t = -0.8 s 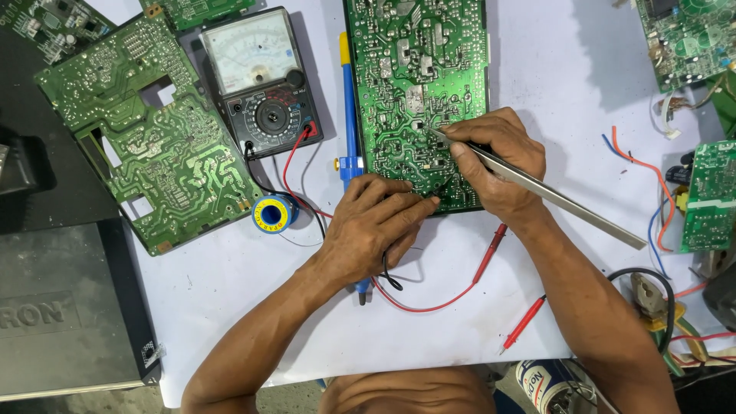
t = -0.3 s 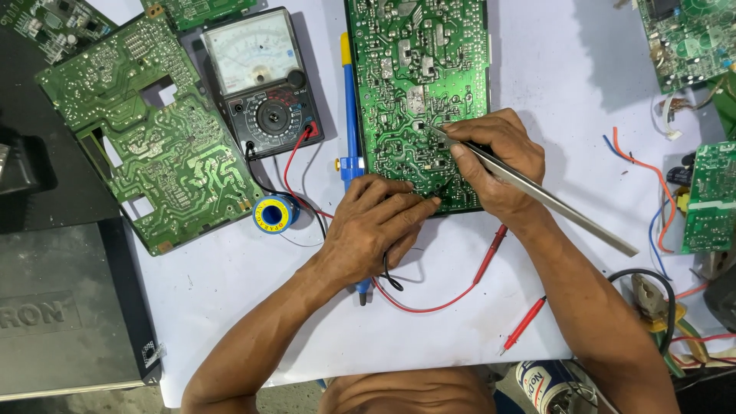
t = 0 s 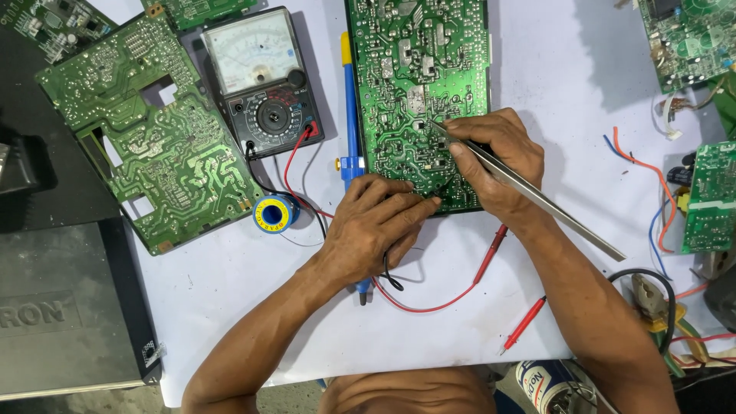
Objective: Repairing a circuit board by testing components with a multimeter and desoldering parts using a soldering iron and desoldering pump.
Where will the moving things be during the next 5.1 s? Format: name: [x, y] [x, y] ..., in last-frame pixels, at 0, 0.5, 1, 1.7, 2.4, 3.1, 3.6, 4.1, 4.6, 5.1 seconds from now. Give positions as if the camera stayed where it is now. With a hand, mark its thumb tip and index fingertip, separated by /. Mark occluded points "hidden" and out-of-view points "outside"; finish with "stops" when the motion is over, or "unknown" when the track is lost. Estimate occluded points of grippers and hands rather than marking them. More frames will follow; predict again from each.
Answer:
right hand: [449, 141]/[454, 137] [449, 142]/[451, 139] [453, 140]/[454, 138] [453, 141]/[454, 140] [451, 142]/[453, 140] [451, 142]/[452, 137] [450, 144]/[451, 141] [450, 146]/[450, 143] [447, 148]/[446, 142] [441, 154]/[441, 146]

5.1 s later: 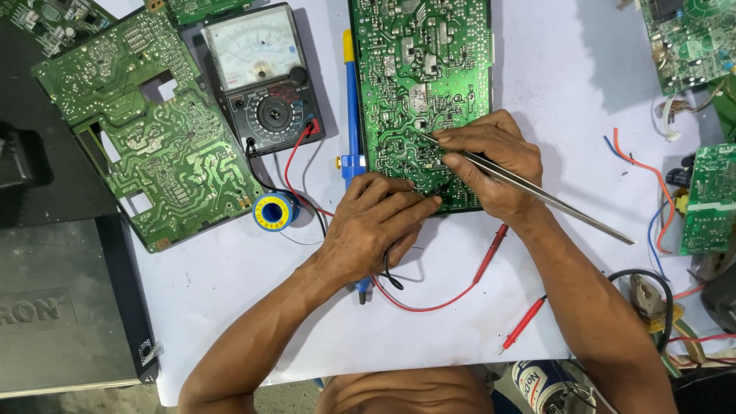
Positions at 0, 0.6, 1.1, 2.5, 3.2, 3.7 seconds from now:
long metal tweezers: [527, 186] [529, 186] [525, 185] [553, 185] [542, 189] [530, 189]
right hand: [443, 152]/[442, 145] [440, 155]/[437, 146] [437, 159]/[434, 144] [457, 144]/[456, 145] [456, 142]/[457, 141] [457, 138]/[459, 134]

